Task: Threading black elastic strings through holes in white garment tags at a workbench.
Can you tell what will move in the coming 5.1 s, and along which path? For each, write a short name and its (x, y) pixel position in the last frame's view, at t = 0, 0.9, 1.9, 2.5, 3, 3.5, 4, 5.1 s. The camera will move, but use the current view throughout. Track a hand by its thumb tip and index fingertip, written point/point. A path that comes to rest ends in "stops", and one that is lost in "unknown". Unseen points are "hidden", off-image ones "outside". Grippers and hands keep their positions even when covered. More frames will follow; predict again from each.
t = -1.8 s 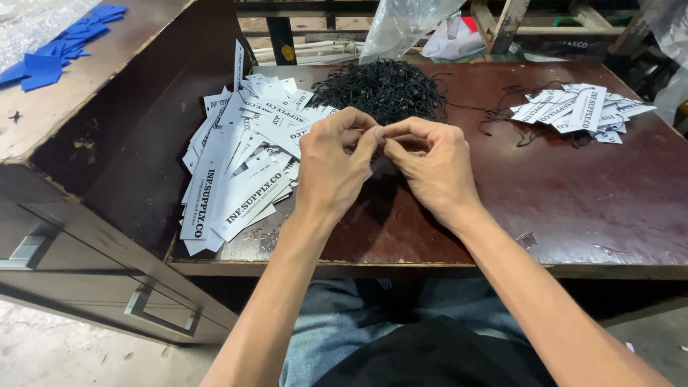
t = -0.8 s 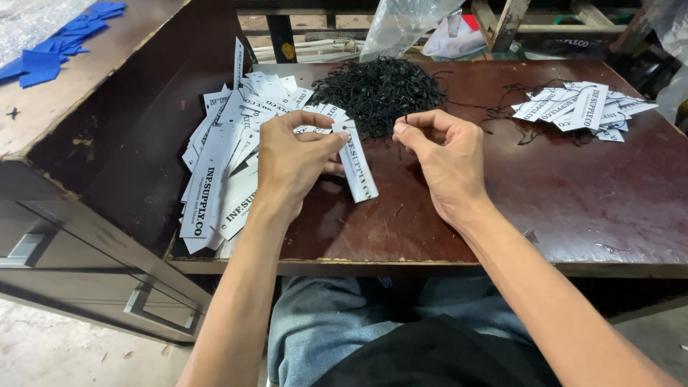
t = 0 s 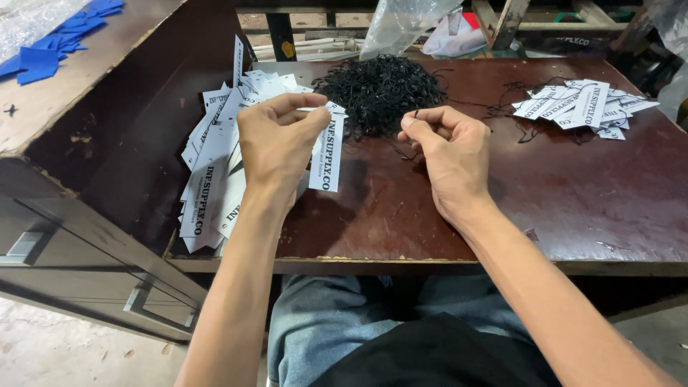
white garment tag: (327, 152) (332, 177) (316, 167) (334, 150) (318, 140) (350, 115) (354, 124) (580, 105)
black elastic string: (398, 145) (359, 164) (346, 157) (359, 151) (369, 146) (340, 170) (338, 169) hidden
left hand: (321, 123)/(325, 103) (344, 135)/(345, 119) (338, 120)/(330, 101) (335, 104)/(328, 94) (307, 100)/(301, 94) (319, 89)/(315, 90) (332, 93)/(327, 96) (339, 113)/(347, 142)
right hand: (404, 119)/(404, 117) (370, 146)/(367, 134) (375, 128)/(363, 106) (333, 151)/(337, 155) (391, 140)/(393, 153) (382, 136)/(383, 131) (380, 148)/(381, 153) (546, 90)/(558, 103)

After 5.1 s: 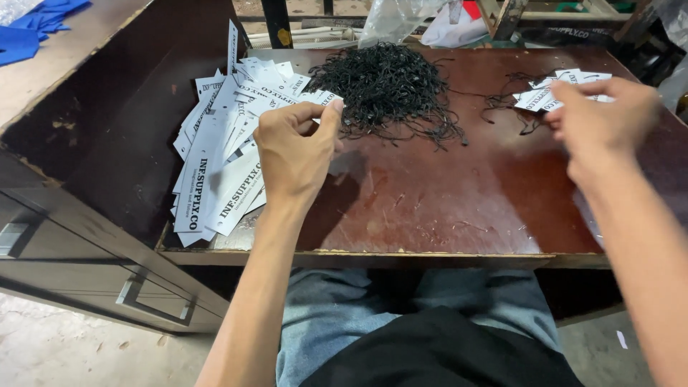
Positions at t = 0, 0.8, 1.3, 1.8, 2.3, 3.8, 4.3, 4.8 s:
black elastic string: hidden hidden (371, 129) (357, 112) hidden (311, 120) (333, 111) (344, 109)
left hand: (339, 100)/(347, 130) (361, 129)/(360, 123) (365, 121)/(368, 132) (334, 99)/(341, 97) (308, 95)/(317, 100) (295, 74)/(313, 84) (315, 63)/(327, 81) (334, 53)/(342, 78)
right hand: (551, 79)/(563, 93) (375, 117)/(375, 121) (371, 106)/(380, 112) (380, 117)/(381, 119) (392, 125)/(403, 106) (403, 116)/(389, 105) (400, 125)/(380, 102) (379, 119)/(369, 124)

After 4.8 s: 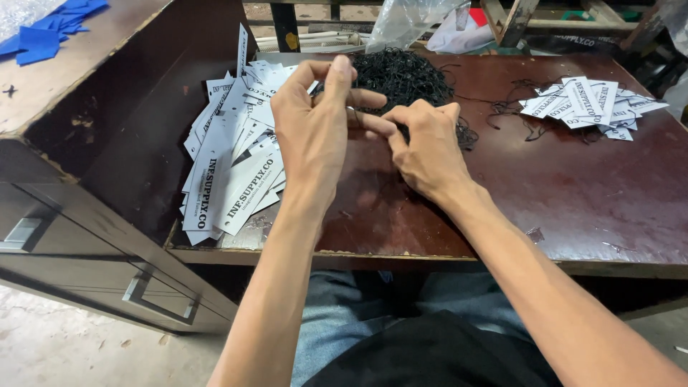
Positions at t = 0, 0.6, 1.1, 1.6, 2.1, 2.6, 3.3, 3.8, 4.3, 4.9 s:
white garment tag: hidden hidden hidden hidden hidden hidden hidden (366, 85) (370, 77) (409, 94)
black elastic string: (353, 113) (362, 156) (350, 154) (353, 164) (382, 149) (385, 153) (365, 151) (379, 145) stops
left hand: (345, 58)/(351, 82) (349, 98)/(357, 104) (332, 87)/(343, 95) (337, 93)/(345, 94) (372, 110)/(378, 109) (382, 119)/(389, 111) (329, 121)/(331, 126) (354, 109)/(358, 100) (356, 126)/(363, 110) (367, 120)/(386, 116)
right hand: (386, 123)/(376, 128) (400, 121)/(389, 114) (422, 128)/(399, 112) (414, 135)/(394, 121) (378, 120)/(385, 121) (385, 121)/(388, 119) (389, 123)/(391, 110) (388, 121)/(385, 113) (385, 127)/(383, 126) (382, 128)/(386, 130)

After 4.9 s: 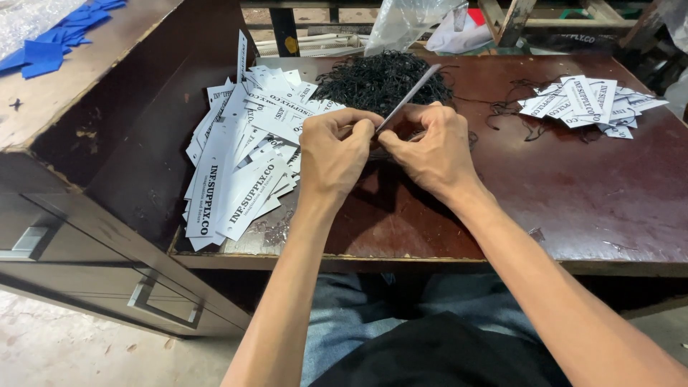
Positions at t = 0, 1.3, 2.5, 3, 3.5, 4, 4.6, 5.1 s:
white garment tag: (406, 99) (384, 85) (356, 81) (301, 70) (287, 92) (300, 67) (390, 110) (392, 123)
black elastic string: (378, 151) (376, 149) (384, 127) (386, 117) (386, 118) (378, 132) hidden hidden
left hand: (365, 126)/(384, 121) (372, 120)/(375, 117) (365, 120)/(339, 91) (332, 104)/(332, 101) (317, 111)/(317, 107) (331, 100)/(332, 93) (377, 132)/(391, 146) (357, 115)/(359, 98)
right hand: (380, 133)/(385, 135) (383, 126)/(379, 129) (395, 109)/(394, 110) (421, 100)/(419, 104) (458, 95)/(449, 105) (404, 115)/(401, 116) (405, 89)/(405, 95) (425, 136)/(425, 139)

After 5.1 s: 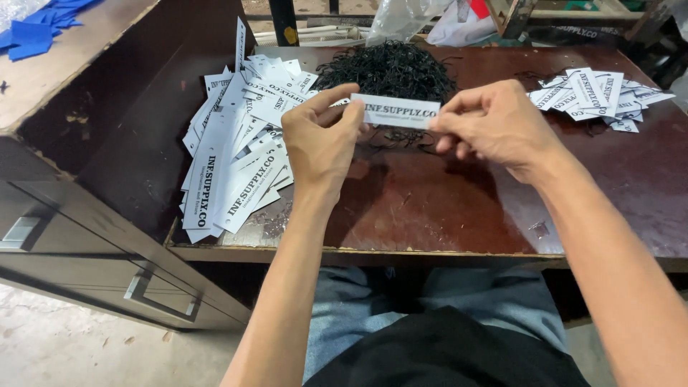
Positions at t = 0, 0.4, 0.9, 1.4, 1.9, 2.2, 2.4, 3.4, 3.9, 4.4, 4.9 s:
white garment tag: (396, 112) (571, 64) (601, 96) stops
black elastic string: hidden hidden hidden hidden (377, 137) (385, 126) (386, 137) (368, 111) (374, 151) (387, 134) (386, 140)
left hand: (359, 104)/(361, 87) (355, 97)/(358, 87) (357, 102)/(371, 110) (353, 107)/(364, 107) (363, 110)/(373, 109) (390, 123)/(399, 96) (387, 123)/(392, 92) (352, 88)/(355, 85) (379, 106)/(380, 104) (384, 105)/(396, 113) (378, 106)/(379, 102)
right hand: (428, 126)/(428, 130) (554, 102)/(572, 100) (513, 65)/(507, 87) (388, 122)/(380, 112) (380, 115)/(382, 123) (380, 105)/(381, 108) (368, 105)/(386, 95) (399, 111)/(401, 105) (410, 105)/(390, 89) (387, 95)/(413, 87) (380, 116)/(376, 119)

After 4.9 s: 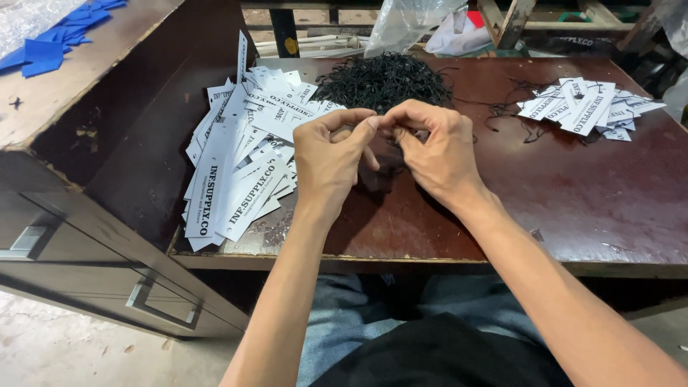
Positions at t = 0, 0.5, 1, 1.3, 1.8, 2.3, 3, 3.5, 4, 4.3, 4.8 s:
white garment tag: (282, 123) (282, 123) (286, 129) (288, 133) (292, 139) (283, 150) (322, 181) (326, 174) (370, 142) (373, 128) (375, 148)
black elastic string: (384, 151) (385, 158) (391, 164) (391, 162) (392, 161) (392, 161) (395, 160) (395, 162) (395, 152) stops
left hand: (375, 118)/(377, 113) (384, 135)/(388, 131) (341, 120)/(350, 109) (281, 149)/(294, 124) (287, 156)/(286, 117) (302, 160)/(292, 136) (345, 174)/(348, 160) (342, 180)/(340, 147) (368, 124)/(376, 114) (387, 115)/(388, 109) (384, 120)/(387, 107)
right hand: (378, 127)/(373, 130) (381, 117)/(375, 118) (381, 120)/(407, 110) (379, 121)/(402, 121) (384, 121)/(397, 122) (385, 120)/(396, 125) (387, 115)/(393, 116) (385, 118)/(391, 115) (400, 117)/(395, 110) (395, 117)/(392, 112) (391, 119)/(389, 112)

